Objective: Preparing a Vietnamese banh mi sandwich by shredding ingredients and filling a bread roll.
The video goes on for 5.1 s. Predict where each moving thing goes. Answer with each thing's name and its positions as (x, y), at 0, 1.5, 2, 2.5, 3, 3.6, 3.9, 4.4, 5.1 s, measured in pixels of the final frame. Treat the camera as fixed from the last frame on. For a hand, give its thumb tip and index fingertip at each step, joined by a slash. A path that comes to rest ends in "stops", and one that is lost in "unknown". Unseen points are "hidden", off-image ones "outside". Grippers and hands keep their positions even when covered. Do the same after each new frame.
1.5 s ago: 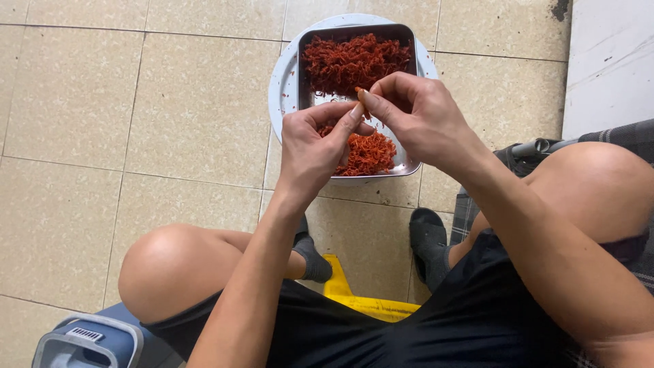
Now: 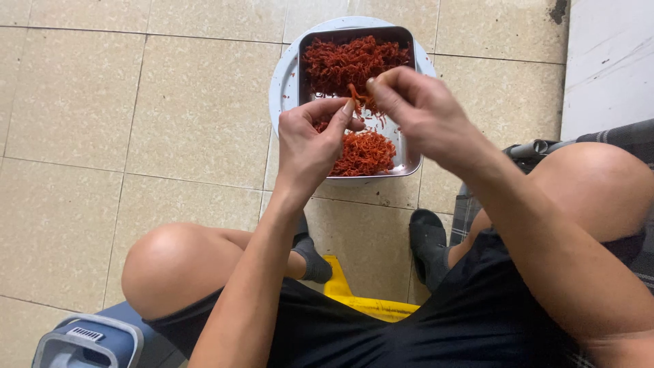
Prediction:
clump of red shredded meat: (357, 99) (358, 95) (356, 97) (353, 99) (359, 100) (321, 129) (325, 133) (332, 138) (341, 129)
left hand: (350, 105)/(356, 103) (356, 108)/(363, 101) (357, 108)/(361, 100) (348, 102)/(352, 96) (355, 105)/(363, 95) (335, 117)/(333, 121) (344, 124)/(340, 142) (314, 75)/(361, 95) (347, 82)/(370, 122)
right hand: (375, 93)/(372, 103) (366, 103)/(366, 100) (362, 101)/(365, 98) (387, 78)/(380, 84) (367, 100)/(363, 108) (368, 131)/(360, 113) (370, 134)/(378, 124) (349, 134)/(348, 119) (357, 125)/(358, 120)

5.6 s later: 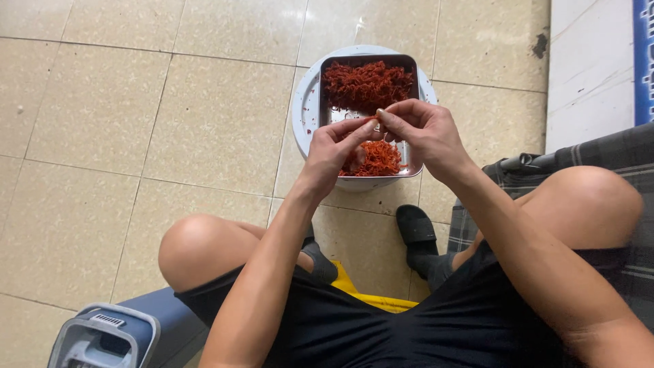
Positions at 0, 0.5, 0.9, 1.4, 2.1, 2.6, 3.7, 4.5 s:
clump of red shredded meat: (373, 121) (379, 118) (379, 118) (379, 121) (360, 158) hidden (336, 131) hidden
left hand: (368, 125)/(377, 122) (369, 122)/(380, 117) (368, 121)/(380, 120) (377, 129)/(382, 124) (354, 144)/(355, 139) (357, 138)/(361, 142) (323, 105)/(338, 111) (297, 95)/(327, 84)
right hand: (387, 116)/(381, 116) (394, 113)/(385, 114) (403, 109)/(396, 109) (390, 114)/(384, 118) (378, 161)/(377, 152) (384, 141)/(380, 135) (376, 161)/(379, 156) (383, 95)/(375, 80)

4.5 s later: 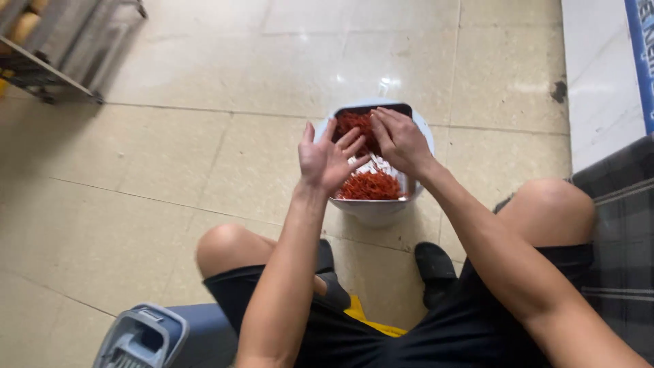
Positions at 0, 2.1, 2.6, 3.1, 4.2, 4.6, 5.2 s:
right hand: (373, 124)/(371, 115) outside outside outside outside outside outside

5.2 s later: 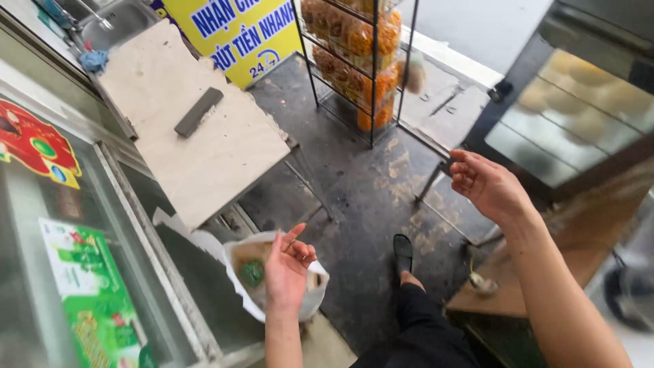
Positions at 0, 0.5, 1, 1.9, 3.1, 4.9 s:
left hand: (275, 236)/(299, 228) (229, 84)/(241, 76) (184, 11)/(191, 4) (117, 37)/(116, 30) (124, 60)/(121, 59) (142, 29)/(134, 36)
right hand: (468, 159)/(452, 156) outside/(322, 5) outside (82, 14)/(67, 6) (115, 54)/(116, 64) unknown

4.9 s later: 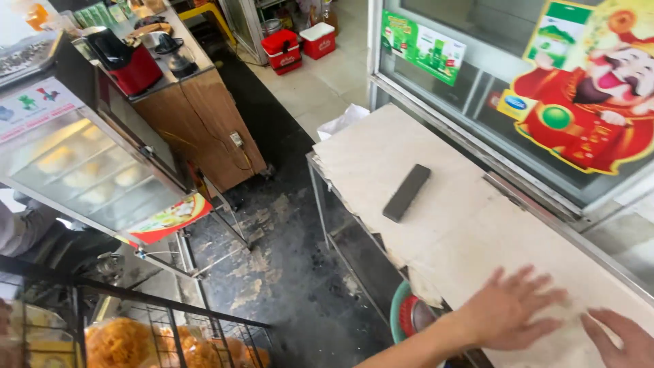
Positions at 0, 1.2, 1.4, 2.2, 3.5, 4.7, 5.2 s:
left hand: (556, 334)/(556, 300) (233, 48)/(229, 45) (251, 17)/(253, 18) outside outside outside/(95, 0) outside

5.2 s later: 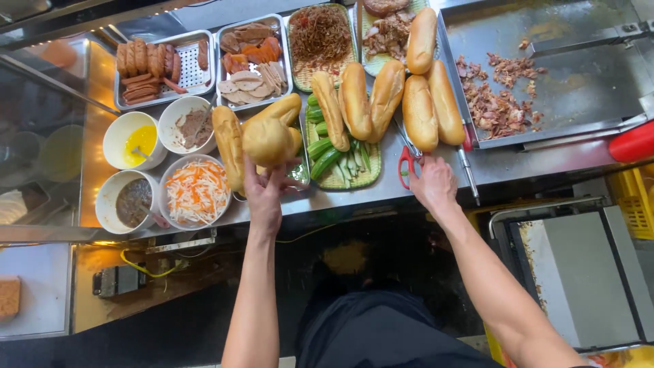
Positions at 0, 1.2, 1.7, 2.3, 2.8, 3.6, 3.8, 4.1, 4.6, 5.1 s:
plump baguette roll: (268, 140) (295, 142) (297, 139) (303, 150) (405, 164) (421, 158) (400, 114) stops
slim baguette roll: (330, 110) (330, 110) (330, 110) (330, 110) (330, 110) (323, 104) (320, 112) (270, 162) (220, 174) (213, 169)
red-handled scissors: (408, 156) (337, 233) (333, 204) (333, 187) (420, 201) (443, 176) (431, 128) (392, 169) (286, 218) (292, 239)
left hand: (280, 165)/(265, 142) (265, 143)/(285, 129) (271, 148)/(287, 136) (290, 167)/(292, 144) (369, 157)/(379, 149) (341, 116)/(316, 118) (327, 130)/(313, 130) (255, 164)/(259, 152) (196, 183)/(214, 163) (188, 178)/(206, 163)
right hand: (410, 169)/(422, 162) (333, 247)/(321, 242) (329, 219)/(317, 218) (337, 187)/(315, 201) (396, 208)/(417, 184) (424, 187)/(436, 168) (413, 142)/(435, 128) (380, 181)/(396, 157) (278, 240)/(283, 208) (287, 247)/(281, 254)

